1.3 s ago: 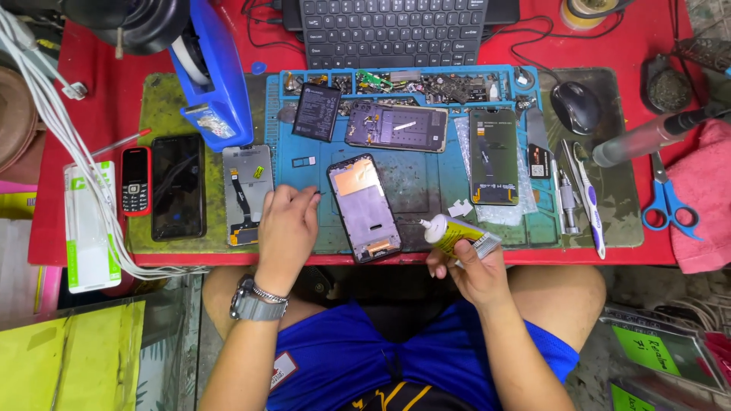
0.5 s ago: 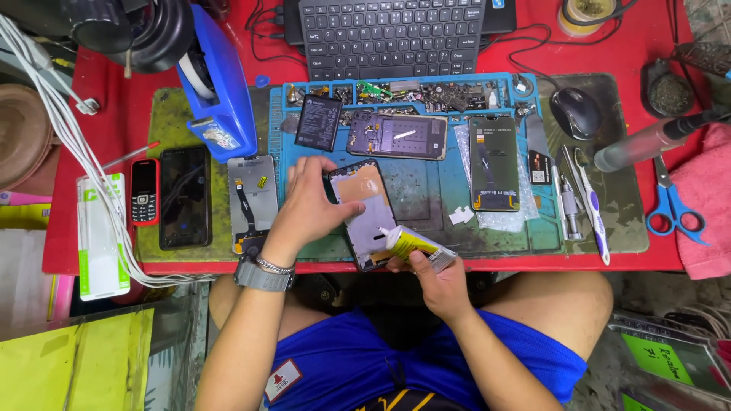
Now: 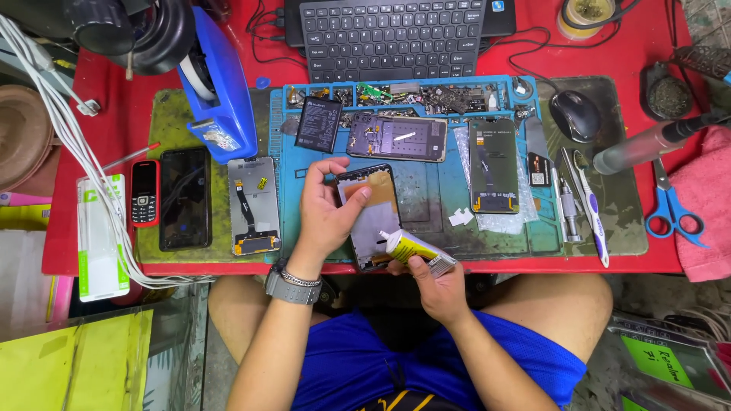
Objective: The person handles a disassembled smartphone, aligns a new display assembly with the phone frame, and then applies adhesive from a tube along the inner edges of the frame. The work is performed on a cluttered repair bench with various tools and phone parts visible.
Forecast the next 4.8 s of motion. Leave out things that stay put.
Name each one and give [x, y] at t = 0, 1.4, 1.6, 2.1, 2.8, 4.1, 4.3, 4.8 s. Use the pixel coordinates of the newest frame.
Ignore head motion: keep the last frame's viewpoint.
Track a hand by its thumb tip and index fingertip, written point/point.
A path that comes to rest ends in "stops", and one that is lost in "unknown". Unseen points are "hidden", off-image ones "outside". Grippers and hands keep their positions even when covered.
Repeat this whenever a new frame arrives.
black phone frame with silver and copper inner plate: [371, 217] [390, 210] [391, 208] [391, 214] [402, 230] stops
yellow and silver adhesive tube: [419, 252] [433, 243] [433, 243] [434, 249] [416, 252] stops
left hand: [365, 189]/[339, 174] [391, 186]/[387, 174] [404, 194]/[397, 171] [331, 182]/[376, 169] [347, 220]/[377, 210] stops
right hand: [410, 256]/[400, 256] [423, 248]/[412, 237] [424, 247]/[411, 237] [426, 256]/[422, 245] [408, 258]/[413, 243] [409, 258]/[413, 248] [408, 259]/[413, 245] [407, 264]/[412, 244]

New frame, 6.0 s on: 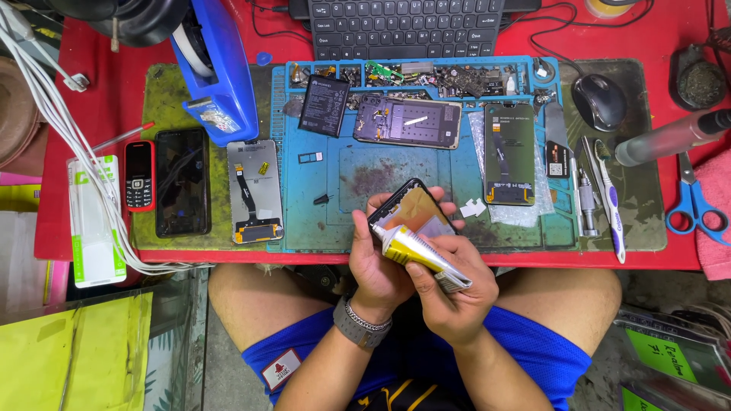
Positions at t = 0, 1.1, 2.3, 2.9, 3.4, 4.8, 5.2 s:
black phone frame with silver and copper inner plate: [416, 225] [416, 263] [416, 262] stops
yellow and silver adhesive tube: [424, 253] [443, 239] [442, 239] [441, 239] [442, 243] stops
left hand: [358, 214]/[389, 202] [376, 199]/[420, 201] [380, 199]/[424, 201] [383, 197]/[425, 199] [384, 199]/[426, 200] [379, 194]/[422, 199] [380, 193]/[423, 198]
right hand: [413, 264]/[420, 243] [433, 245]/[441, 233] [432, 246]/[436, 236] [431, 246]/[436, 238] [431, 248]/[438, 241] [427, 248]/[432, 241] [426, 251]/[433, 242]

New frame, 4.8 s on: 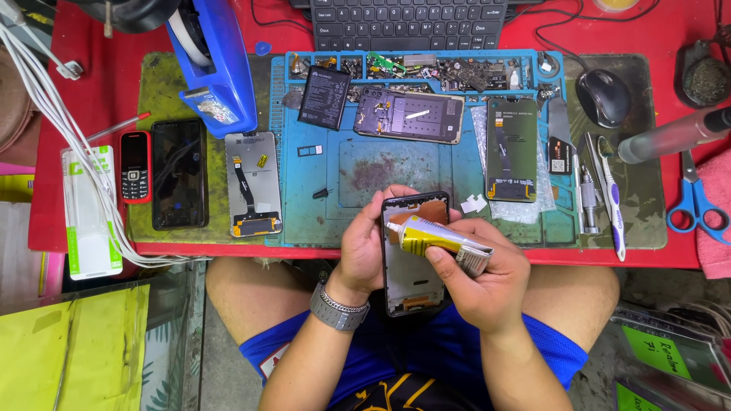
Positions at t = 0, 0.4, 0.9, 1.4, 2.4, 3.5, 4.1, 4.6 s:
black phone frame with silver and copper inner plate: [416, 256] [416, 254] [414, 252] [413, 248] [411, 241] [411, 237] stops
yellow and silver adhesive tube: [441, 242] [441, 243] [440, 246] [439, 249] [437, 252] [437, 252] [435, 256] [434, 258]
left hand: [380, 190]/[423, 195] [381, 189]/[425, 194] [379, 188]/[424, 194] [377, 186]/[422, 192] [375, 181]/[421, 185] [374, 177]/[404, 178] stops
right hand: [429, 245]/[434, 237] [427, 248]/[434, 238] [427, 253]/[434, 243] [425, 255]/[432, 245] [424, 257]/[431, 248] [428, 258]/[430, 252] stops

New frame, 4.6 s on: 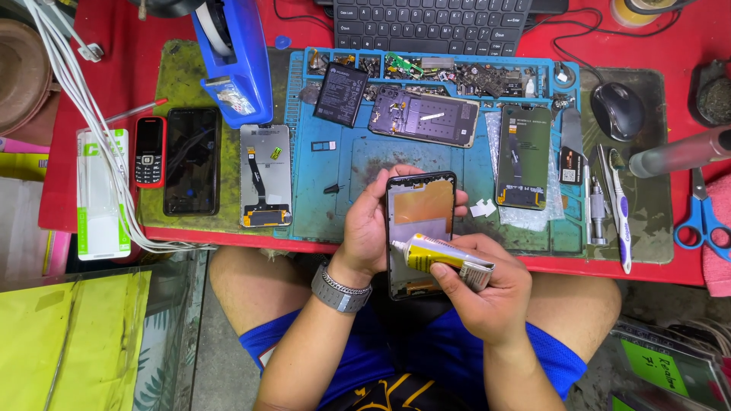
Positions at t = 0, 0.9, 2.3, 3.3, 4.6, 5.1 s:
black phone frame with silver and copper inner plate: [420, 234] [419, 231] [417, 224] [415, 218] [413, 213] [413, 210]
yellow and silver adhesive tube: [444, 258] [444, 262] [443, 270] [441, 272] stops
left hand: [387, 173]/[417, 174] [385, 168]/[417, 171] [380, 162]/[416, 164] [377, 154]/[416, 156] [374, 148]/[414, 152] [373, 145]/[412, 146]
right hand: [437, 263]/[439, 252] [437, 269]/[437, 258] [434, 275]/[434, 260] [433, 279]/[436, 261] [432, 283]/[434, 265] [431, 285]/[433, 266]

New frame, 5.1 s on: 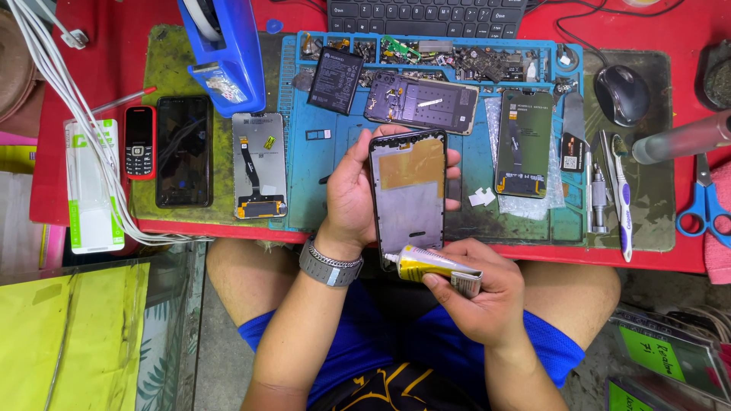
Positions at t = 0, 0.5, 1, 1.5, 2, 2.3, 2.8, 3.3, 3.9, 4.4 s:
yellow and silver adhesive tube: [436, 267] [435, 269] [434, 272] [431, 273] [431, 275] [432, 276] [433, 275] [434, 276] [435, 276] [470, 273]
right hand: [428, 276]/[431, 256] [428, 278]/[430, 258] [426, 280]/[428, 261] [425, 281]/[427, 265] [424, 283]/[426, 270] [423, 284]/[427, 271] [424, 284]/[427, 269] [426, 284]/[429, 268] [427, 282]/[430, 268] [462, 280]/[465, 264]

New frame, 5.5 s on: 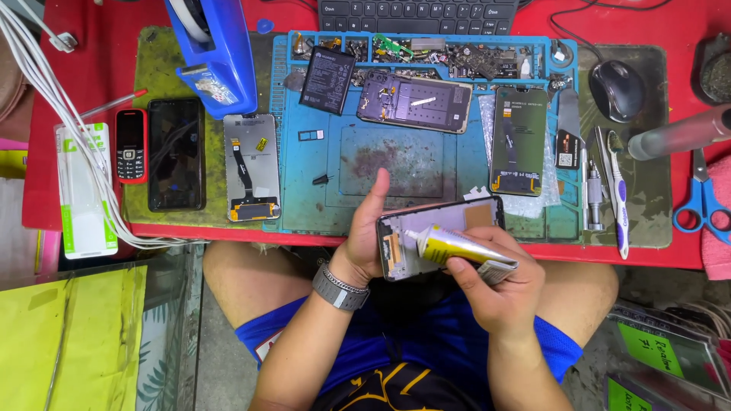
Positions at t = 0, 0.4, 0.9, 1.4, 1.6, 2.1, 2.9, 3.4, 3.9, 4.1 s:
black phone frame with silver and copper inner plate: [440, 237] [450, 246] stops
left hand: [383, 177]/[459, 209] [398, 178]/[468, 221] stops
right hand: [449, 257]/[458, 245] [444, 256]/[451, 245] [440, 254]/[446, 245] stops

